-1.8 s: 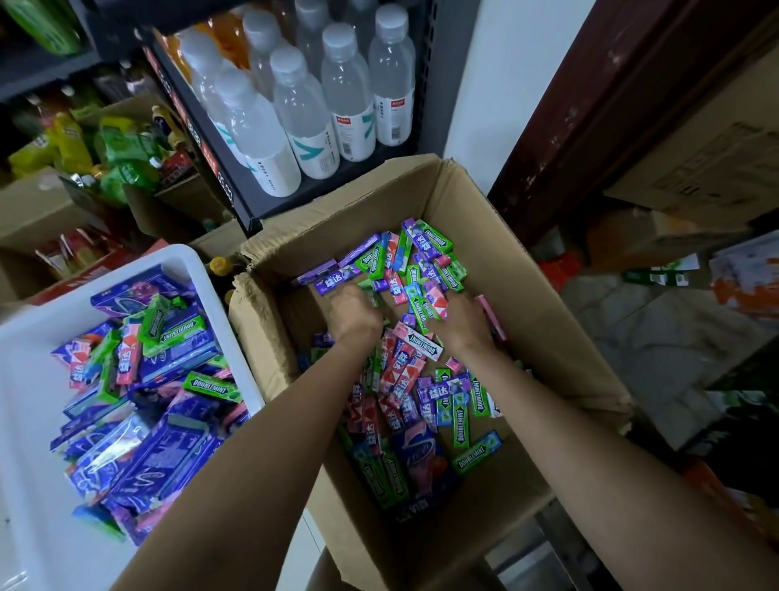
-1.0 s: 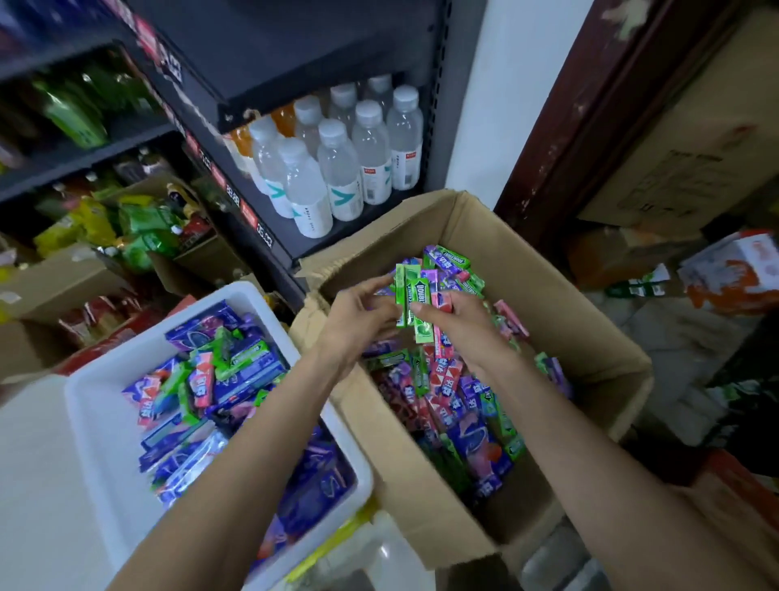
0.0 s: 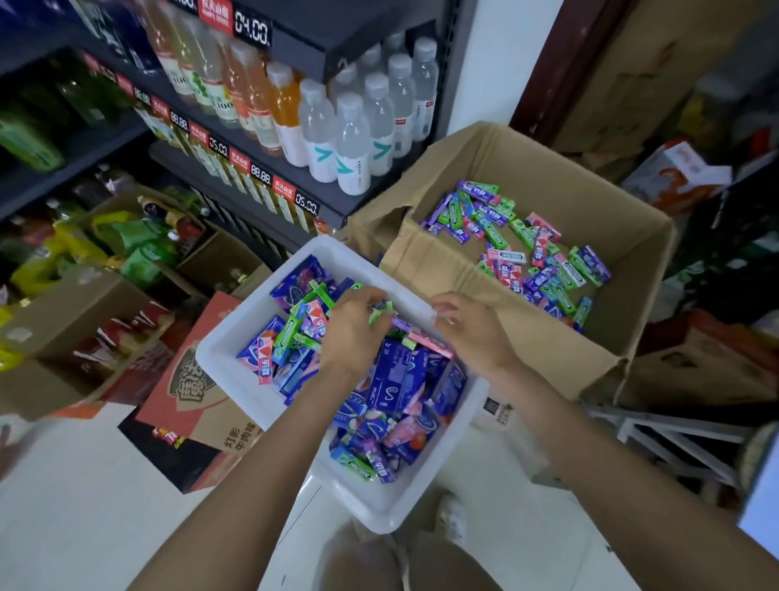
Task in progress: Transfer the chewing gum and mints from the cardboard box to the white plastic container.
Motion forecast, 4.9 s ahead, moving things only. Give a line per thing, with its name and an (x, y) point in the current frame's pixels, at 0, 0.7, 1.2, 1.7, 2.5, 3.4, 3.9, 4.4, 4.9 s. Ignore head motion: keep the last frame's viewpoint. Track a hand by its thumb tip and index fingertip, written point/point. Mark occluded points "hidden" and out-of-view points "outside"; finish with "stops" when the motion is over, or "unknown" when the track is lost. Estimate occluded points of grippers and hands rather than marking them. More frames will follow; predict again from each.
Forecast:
handful of mostly green gum packs: (396, 327) (378, 328) stops
handful of pink, white and purple gum packs: (506, 262) (506, 262) (497, 257) (497, 254) (462, 219) (369, 286) (354, 278) stops
large handful of blue, pink and green gum packs: (469, 210) (469, 210) (469, 210) (469, 210) (469, 210) (469, 210) (478, 203) (453, 216) (444, 219)
left hand: (384, 309)/(380, 289) (510, 251)/(495, 247) (501, 262)/(492, 256) (502, 262)/(490, 252) (466, 193)/(467, 203) (350, 269)/(343, 253) (497, 203)/(473, 185) (467, 219)/(439, 202) (460, 211)/(448, 212)
right hand: (434, 317)/(426, 302) (538, 251)/(533, 232) (509, 257)/(510, 254) (506, 255)/(505, 256) (479, 205)/(469, 193) (386, 265)/(377, 258) (524, 200)/(519, 182) (488, 211)/(488, 184) (466, 204)/(474, 200)

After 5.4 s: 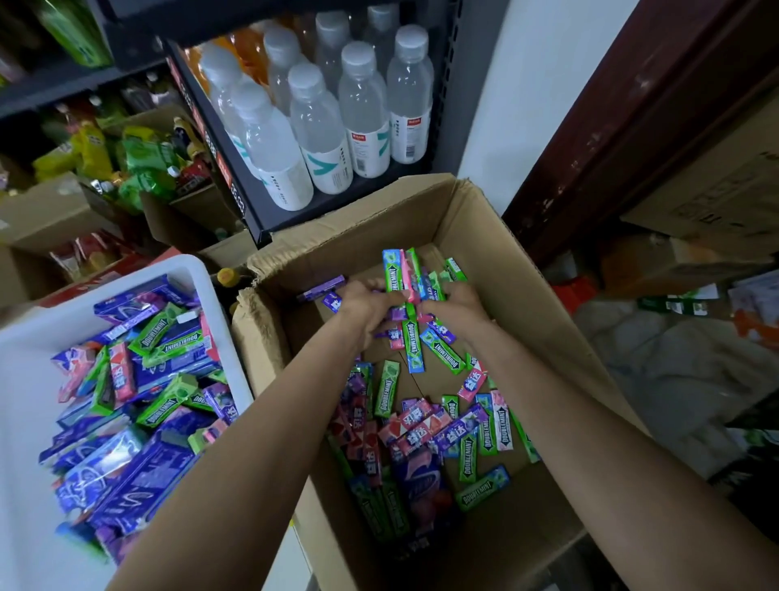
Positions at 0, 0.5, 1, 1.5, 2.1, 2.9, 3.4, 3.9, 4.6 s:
large handful of blue, pink and green gum packs: (408, 278) (428, 288) (290, 293) (188, 328) (141, 346) stops
handful of green, purple and pink gum packs: hidden hidden hidden hidden hidden (424, 290) (411, 304) (411, 304) (404, 294)
left hand: (409, 297)/(401, 291) (429, 327)/(414, 305) (236, 348)/(231, 312) (109, 352)/(111, 314) (123, 338)/(139, 310) (408, 320)/(396, 278) (397, 325)/(376, 290) (398, 320)/(372, 304) (397, 296)/(386, 298)
right hand: (420, 311)/(427, 300) (441, 326)/(458, 290) (262, 354)/(277, 306) (138, 369)/(150, 342) (177, 352)/(178, 322) (443, 329)/(464, 284) (436, 310)/(450, 284) (433, 317)/(452, 292) (418, 299)/(421, 295)

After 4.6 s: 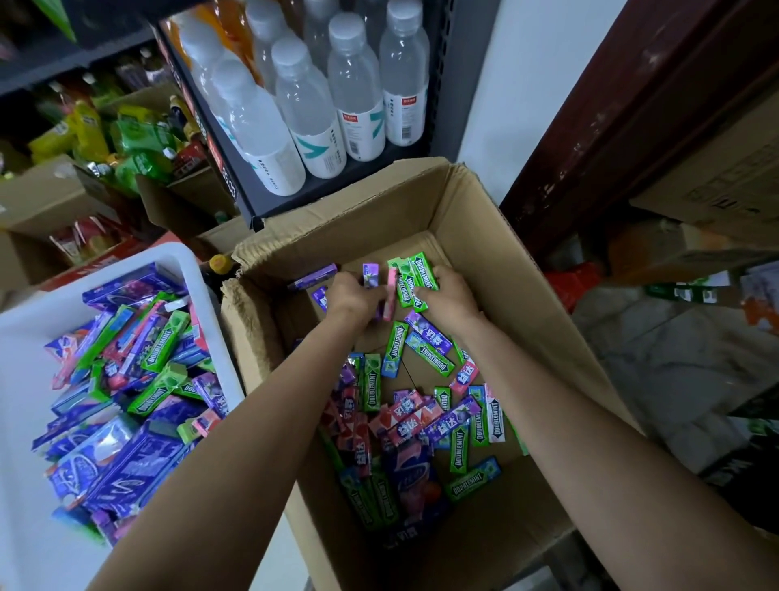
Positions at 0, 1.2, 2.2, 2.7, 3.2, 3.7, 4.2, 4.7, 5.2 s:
handful of green, purple and pink gum packs: (398, 283) (198, 297) (161, 336) (127, 348) stops
small bunch of purple gum packs: (316, 284) (316, 284) (316, 284) (316, 284) (316, 297) (329, 313) (343, 329) (346, 294) (331, 299)
left hand: (390, 286)/(379, 287) (147, 339)/(136, 329) (67, 342)/(81, 318) (272, 355)/(233, 265) (270, 355)/(231, 253) (260, 350)/(229, 259) (269, 349)/(231, 261) (272, 348)/(237, 265) (268, 347)/(229, 262)
right hand: (412, 289)/(416, 284) (154, 344)/(151, 313) (136, 345)/(131, 315) (326, 354)/(344, 316) (312, 336)/(321, 268) (328, 345)/(344, 296) (333, 356)/(350, 326) (347, 311)/(359, 291) (331, 312)/(347, 304)

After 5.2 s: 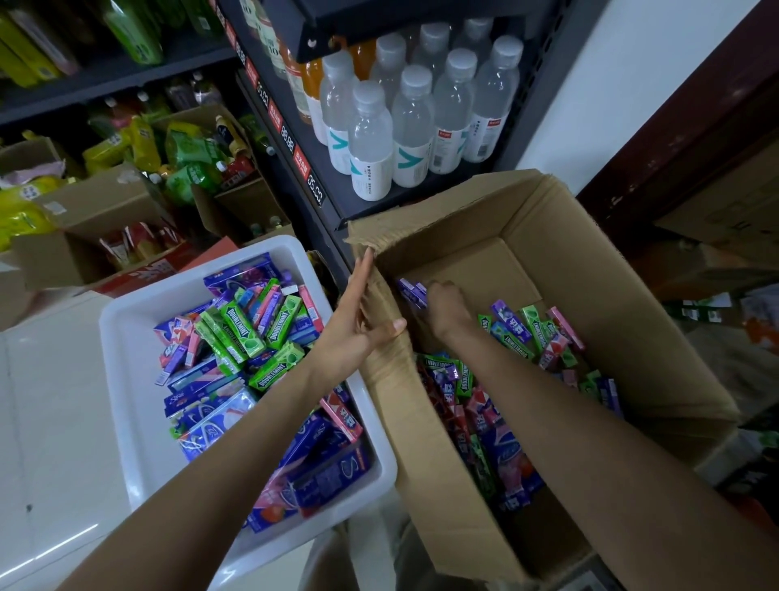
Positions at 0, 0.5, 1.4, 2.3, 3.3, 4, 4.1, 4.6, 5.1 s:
small bunch of purple gum packs: (414, 294) (382, 285) (155, 337) (175, 364) stops
small bunch of green and pink gum packs: hidden hidden hidden (534, 342) (499, 320) (505, 317) (506, 311) (484, 290) (276, 353)
left hand: (408, 319)/(372, 246) (350, 298)/(357, 285) (192, 357)/(195, 325) (502, 365)/(483, 306) (483, 334)/(465, 281) (478, 319)/(473, 300) (488, 313)/(478, 302) (482, 282)/(468, 276) (250, 361)/(234, 346)
right hand: (419, 304)/(430, 298) (360, 317)/(371, 301) (250, 373)/(247, 336) (541, 372)/(576, 329) (514, 333)/(531, 326) (520, 319)/(528, 334) (521, 315)/(520, 329) (499, 301)/(489, 296) (277, 376)/(288, 388)

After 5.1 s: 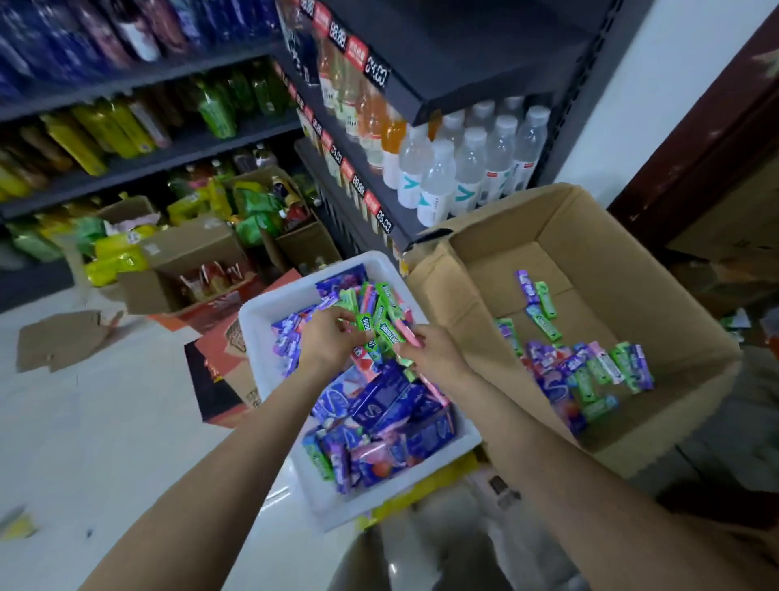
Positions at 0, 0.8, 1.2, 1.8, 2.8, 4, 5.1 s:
small bunch of green and pink gum packs: (381, 335) (376, 352) (376, 352) (376, 352) (376, 352) (376, 352) hidden
flat blue Stride gum pack: (563, 404) (563, 404) (563, 404) (557, 399) (565, 315) (462, 307) (395, 318)
small bunch of purple and green gum packs: hidden hidden hidden hidden hidden (492, 330) (463, 283)
left hand: (374, 332)/(359, 323) (470, 325)/(461, 302) (516, 336)/(469, 294) (504, 337)/(467, 292) (573, 326)/(536, 283) (476, 302)/(458, 306) (408, 310)/(399, 319)
right hand: (392, 346)/(400, 355) (524, 335)/(515, 322) (554, 369)/(544, 335) (550, 400)/(522, 364) (563, 305)/(564, 296) (486, 330)/(492, 337) (463, 279)/(465, 277)

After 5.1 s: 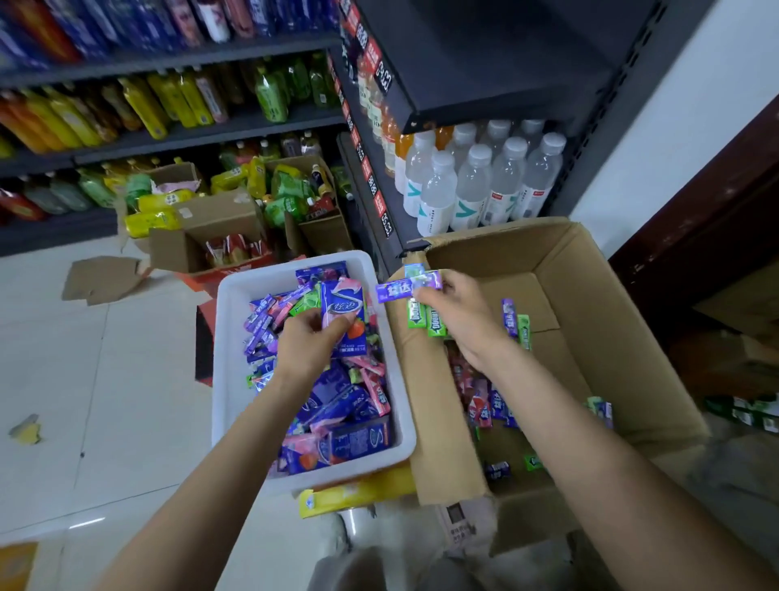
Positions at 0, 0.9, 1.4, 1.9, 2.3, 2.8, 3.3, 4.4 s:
flat blue Stride gum pack: (343, 317) (256, 297) (259, 307) stops
small bunch of purple and green gum packs: (414, 296) (312, 308) (303, 320) stops
bunch of green Doublemint gum packs: hidden hidden hidden (457, 334) (453, 333) (454, 337) (460, 335) (485, 329)
left hand: (352, 312)/(345, 319) (282, 319)/(287, 291) (372, 296)/(380, 281) (442, 312)/(420, 258) stops
right hand: (410, 292)/(411, 290) (313, 325)/(322, 305) (419, 308)/(416, 294) (453, 357)/(470, 323) (450, 367)/(460, 323) (446, 349)/(467, 330) (445, 352)/(473, 331) (483, 343)/(493, 336)

